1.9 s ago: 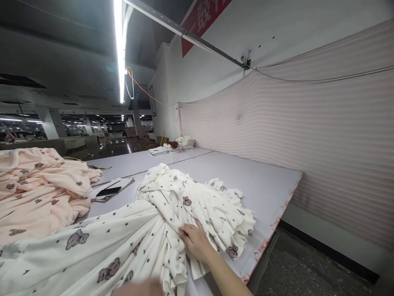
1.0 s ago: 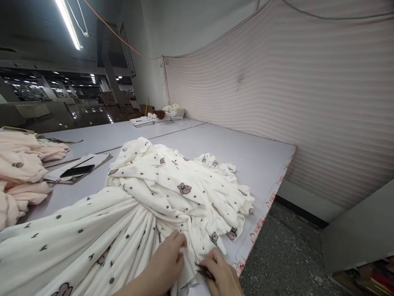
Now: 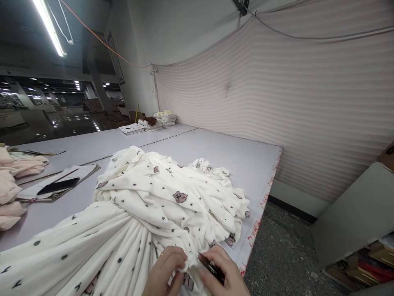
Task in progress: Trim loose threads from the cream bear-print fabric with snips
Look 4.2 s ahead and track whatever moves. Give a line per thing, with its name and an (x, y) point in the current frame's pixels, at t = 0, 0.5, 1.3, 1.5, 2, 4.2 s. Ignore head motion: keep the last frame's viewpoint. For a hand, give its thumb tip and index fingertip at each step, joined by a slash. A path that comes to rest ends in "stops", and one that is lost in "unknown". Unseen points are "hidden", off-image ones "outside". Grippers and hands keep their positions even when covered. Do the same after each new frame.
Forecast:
black thread snips: (212, 267) (212, 279) (219, 282) (216, 260) (214, 266) (200, 259)
left hand: (178, 265)/(182, 274) (187, 275)/(192, 285) (187, 280)/(193, 291) (196, 267)/(191, 268) (205, 269)/(202, 269) (192, 259)/(187, 264)
right hand: (201, 270)/(198, 263) (201, 283)/(199, 285) (210, 293)/(204, 287) (209, 258)/(210, 266) (205, 257)/(203, 268) (202, 260)/(196, 264)

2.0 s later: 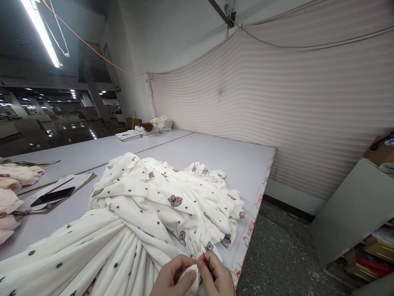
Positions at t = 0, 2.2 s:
black thread snips: (209, 266) (196, 261)
left hand: (199, 269)/(197, 270) (186, 259)/(181, 266)
right hand: (200, 258)/(199, 270) (197, 261)/(192, 266)

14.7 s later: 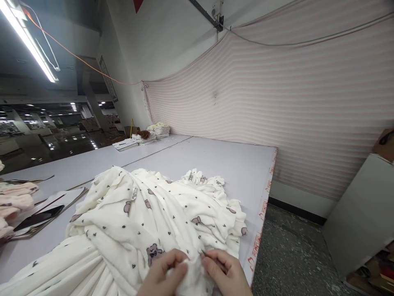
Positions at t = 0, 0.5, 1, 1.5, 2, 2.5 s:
cream bear-print fabric: (148, 233) (134, 228) (140, 223) (145, 217) (142, 218) (142, 219)
black thread snips: (208, 258) (202, 206) (213, 242) (218, 246) (213, 246) (208, 248)
right hand: (205, 259)/(203, 258) (204, 206)/(198, 198) (217, 248)/(206, 243) (212, 249)/(209, 242) (208, 250)/(200, 243) (205, 250)/(201, 250)

